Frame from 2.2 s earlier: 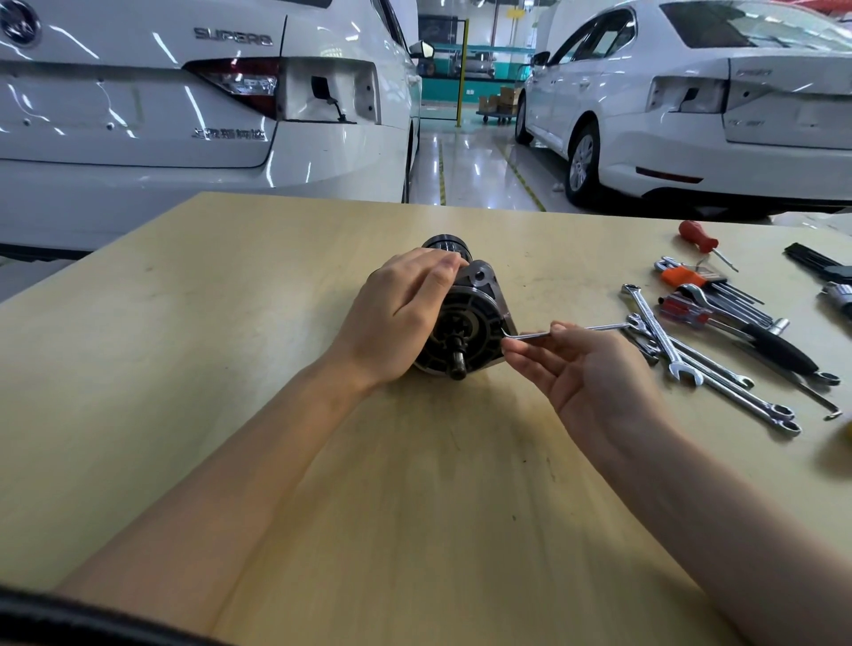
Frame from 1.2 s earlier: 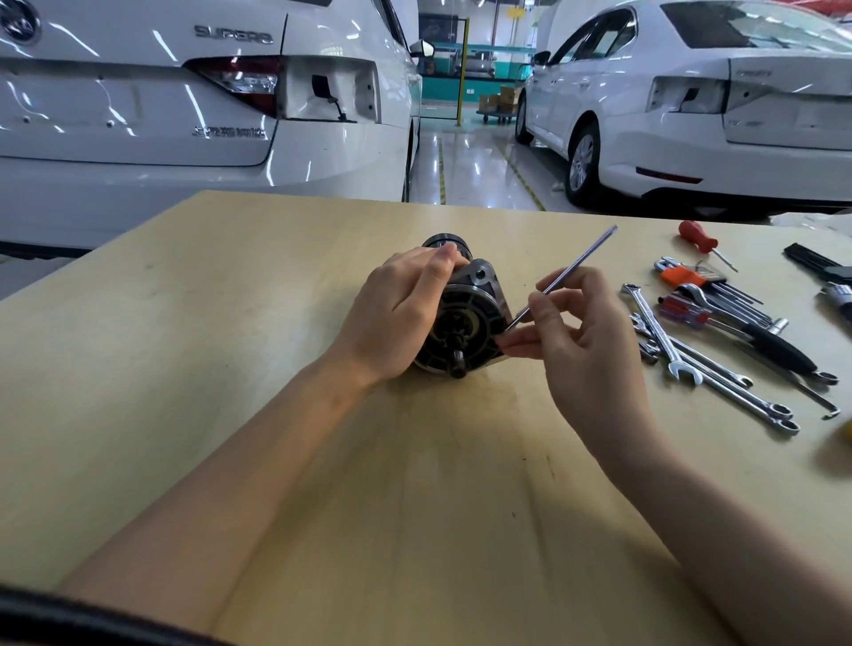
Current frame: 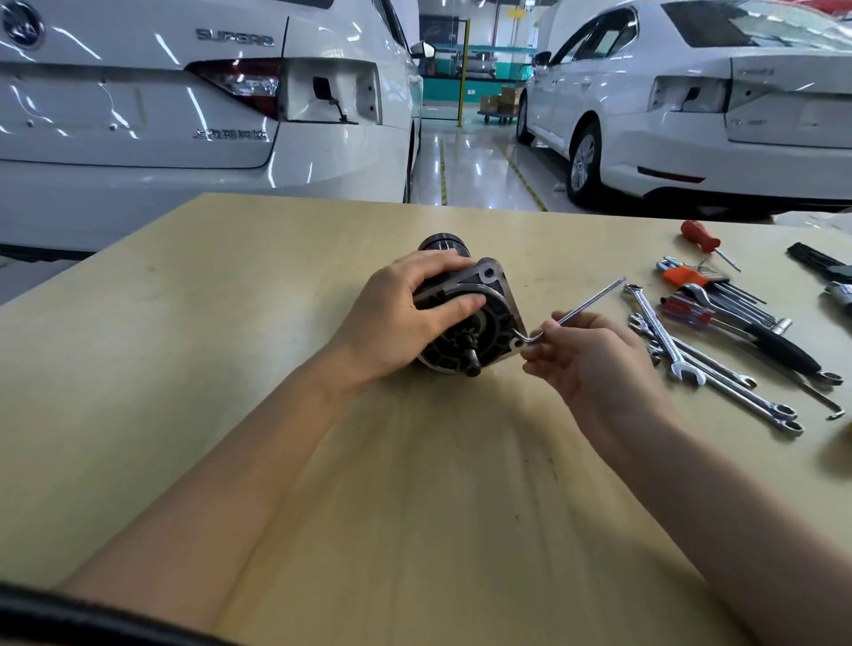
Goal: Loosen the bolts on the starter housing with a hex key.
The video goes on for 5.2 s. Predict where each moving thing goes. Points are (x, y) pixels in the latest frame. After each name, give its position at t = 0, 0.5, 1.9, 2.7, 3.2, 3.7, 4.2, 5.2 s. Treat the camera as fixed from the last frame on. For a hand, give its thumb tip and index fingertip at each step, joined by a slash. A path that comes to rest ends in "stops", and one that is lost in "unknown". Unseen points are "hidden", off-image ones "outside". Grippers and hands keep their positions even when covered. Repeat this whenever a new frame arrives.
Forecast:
silver L-shaped hex key: (571, 313) (573, 322) (442, 299) (570, 306) (569, 323) (571, 328) (573, 285) (504, 257)
left hand: (473, 296)/(476, 264) (477, 302)/(476, 267) (380, 205)/(462, 243) (471, 290)/(480, 264) (475, 286)/(483, 262) (473, 288)/(479, 266) (467, 279)/(477, 265) (408, 219)/(484, 263)
right hand: (543, 327)/(548, 318) (530, 328)/(543, 321) (504, 335)/(467, 293) (545, 325)/(551, 321) (532, 330)/(542, 323) (527, 324)/(534, 317) (522, 301)/(538, 304) (510, 312)/(509, 306)

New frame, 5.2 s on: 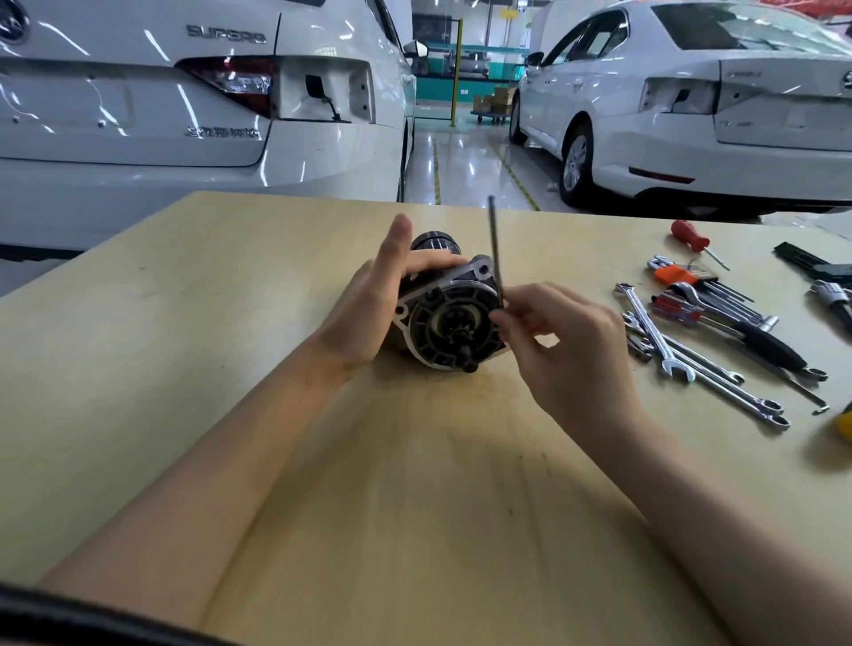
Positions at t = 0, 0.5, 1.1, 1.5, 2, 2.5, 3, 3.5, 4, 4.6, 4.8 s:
silver L-shaped hex key: (497, 256) (426, 331) (567, 309) (566, 333) (567, 329) (509, 257) (428, 326) (563, 303) (563, 329) stops
left hand: (401, 218)/(477, 262) (365, 200)/(461, 254) (467, 285)/(469, 263) (467, 280)/(475, 263) (467, 281)/(473, 267) (429, 238)/(473, 262) (371, 213)/(459, 262) (464, 300)/(474, 260) (457, 298)/(467, 263) stops
right hand: (502, 311)/(502, 304) (493, 334)/(467, 317) (525, 325)/(535, 315) (515, 339)/(528, 326) (517, 331)/(524, 323) (507, 316)/(495, 266) (500, 339)/(469, 323) (532, 332)/(530, 306) (516, 334)/(524, 326) stops

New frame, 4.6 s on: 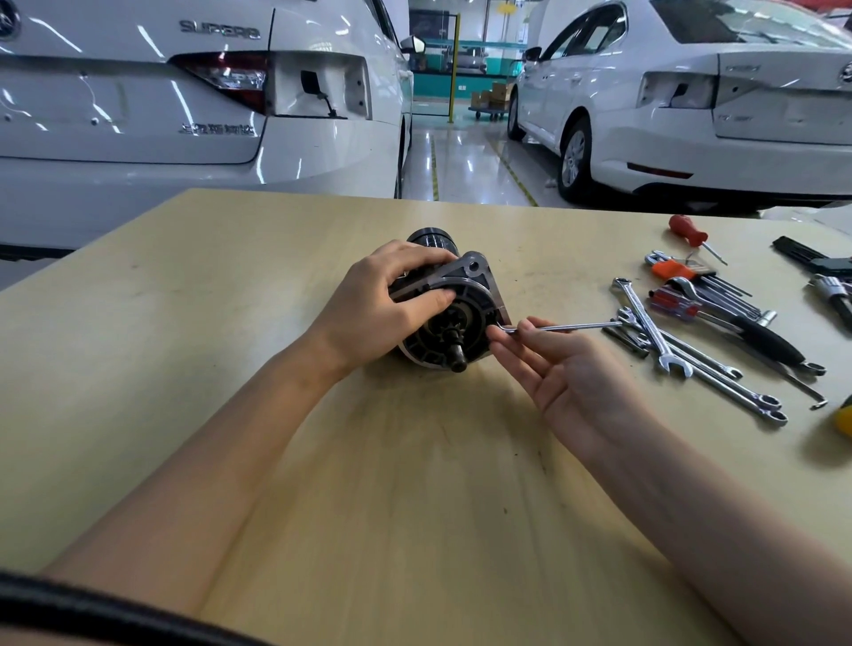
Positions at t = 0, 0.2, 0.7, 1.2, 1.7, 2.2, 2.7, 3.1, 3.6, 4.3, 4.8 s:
silver L-shaped hex key: (560, 328) (558, 326) (564, 307) (449, 267) (446, 277) (563, 313) (562, 323) (565, 312) (506, 251) (563, 294) (565, 320)
left hand: (451, 293)/(461, 257) (448, 292)/(461, 256) (445, 268)/(463, 258) (349, 191)/(442, 226) (341, 193)/(440, 240) (402, 262)/(406, 248) (393, 270)/(376, 259) (389, 275)/(382, 255) stops
right hand: (511, 332)/(521, 322) (510, 331)/(518, 321) (512, 317)/(523, 309) (504, 326)/(473, 274) (496, 325)/(481, 315) (519, 328)/(531, 315) (510, 327)/(521, 315) (513, 313)/(518, 317) (504, 308)/(496, 245) (522, 318)/(530, 312) (514, 327)/(523, 315)

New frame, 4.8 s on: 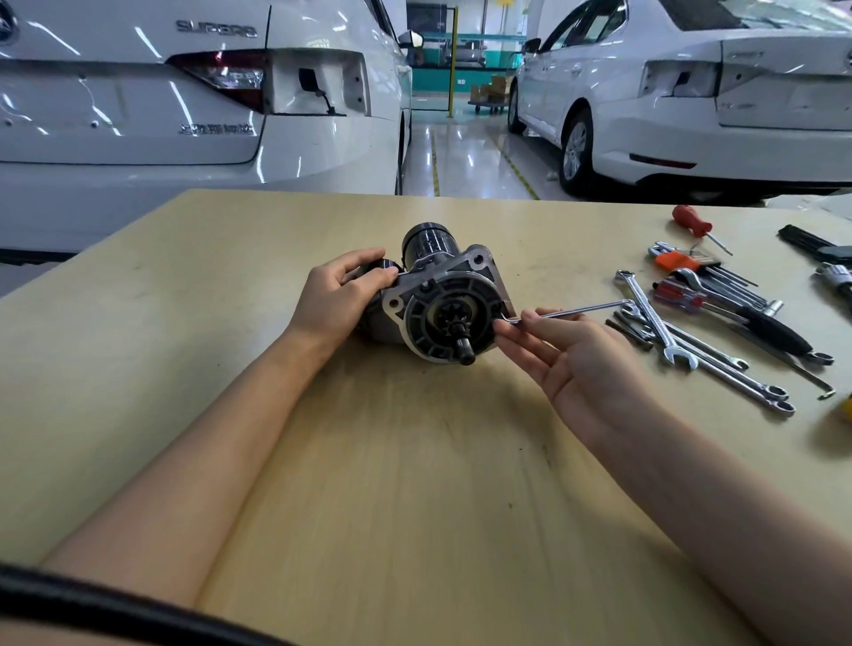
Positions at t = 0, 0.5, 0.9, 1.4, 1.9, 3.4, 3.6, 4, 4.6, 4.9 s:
silver L-shaped hex key: (567, 313) (569, 309) (543, 256) (439, 279) (569, 315) (561, 332) (543, 344) (568, 322) (565, 278) (467, 251)
right hand: (516, 321)/(526, 309) (518, 312)/(529, 311) (502, 303)/(502, 282) (508, 316)/(475, 281) (519, 325)/(535, 312) (508, 333)/(517, 319) (507, 336)/(513, 323) (510, 320)/(516, 319) (511, 303)/(530, 300) (494, 310)/(477, 250)

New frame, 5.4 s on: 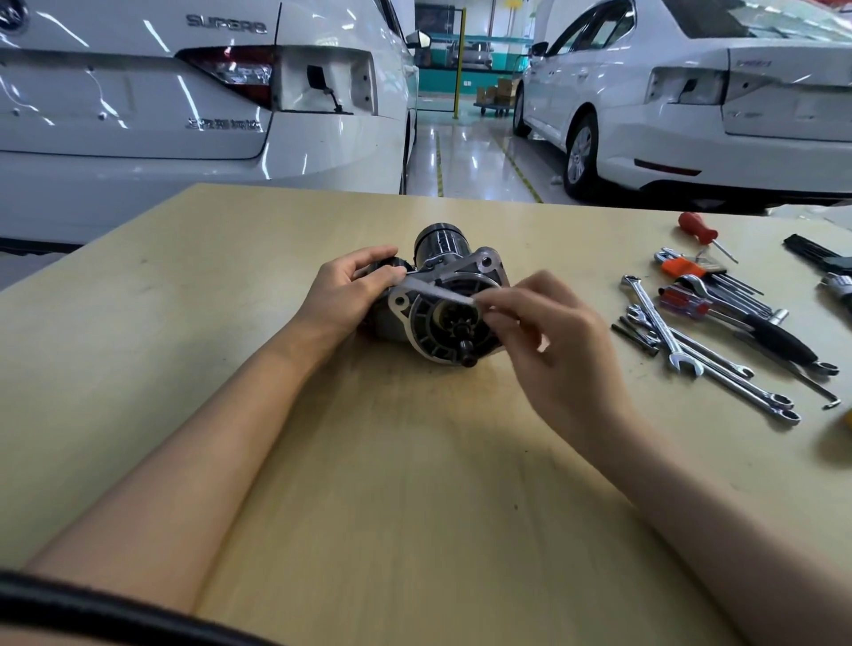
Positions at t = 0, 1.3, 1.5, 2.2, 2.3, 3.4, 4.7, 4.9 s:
silver L-shaped hex key: (449, 296) (566, 330) (565, 336) (578, 298) (575, 268) (574, 299) (553, 256) (511, 259)
left hand: (399, 270)/(400, 250) (430, 254)/(455, 250) (429, 254)/(457, 252) (428, 259)/(455, 260) (427, 254)/(457, 259) (448, 263)/(453, 248) (434, 242)/(462, 249) (387, 213)/(446, 240)
right hand: (492, 318)/(472, 301) (515, 326)/(526, 318) (514, 324)/(524, 319) (520, 302)/(537, 286) (513, 300)/(555, 232) (534, 303)/(542, 303) (511, 293)/(526, 248) (507, 305)/(505, 249)

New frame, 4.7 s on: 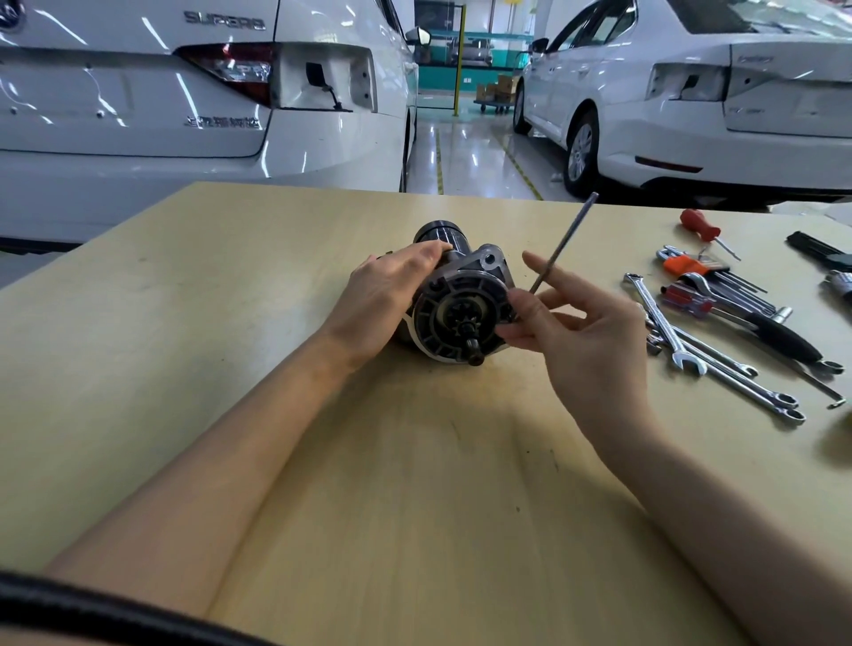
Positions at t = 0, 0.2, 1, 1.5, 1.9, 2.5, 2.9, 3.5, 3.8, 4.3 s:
silver L-shaped hex key: (555, 254) (513, 258) (551, 258) (584, 315) (581, 317) (576, 321) (576, 321) (520, 253) (434, 325) (561, 256)
left hand: (435, 241)/(463, 247) (387, 211)/(447, 238) (435, 260)/(452, 247) (435, 259)/(452, 245) (435, 258)/(452, 246) (437, 258)/(454, 246) (434, 259)/(452, 247) (421, 232)/(457, 245) (375, 202)/(455, 245) (388, 208)/(455, 246)
right hand: (513, 292)/(528, 246) (509, 304)/(507, 247) (519, 299)/(526, 300) (542, 322)/(559, 311) (538, 326)/(559, 311) (530, 325)/(551, 314) (529, 325)/(551, 311) (509, 298)/(512, 241) (506, 333)/(465, 305) (575, 286)/(561, 260)

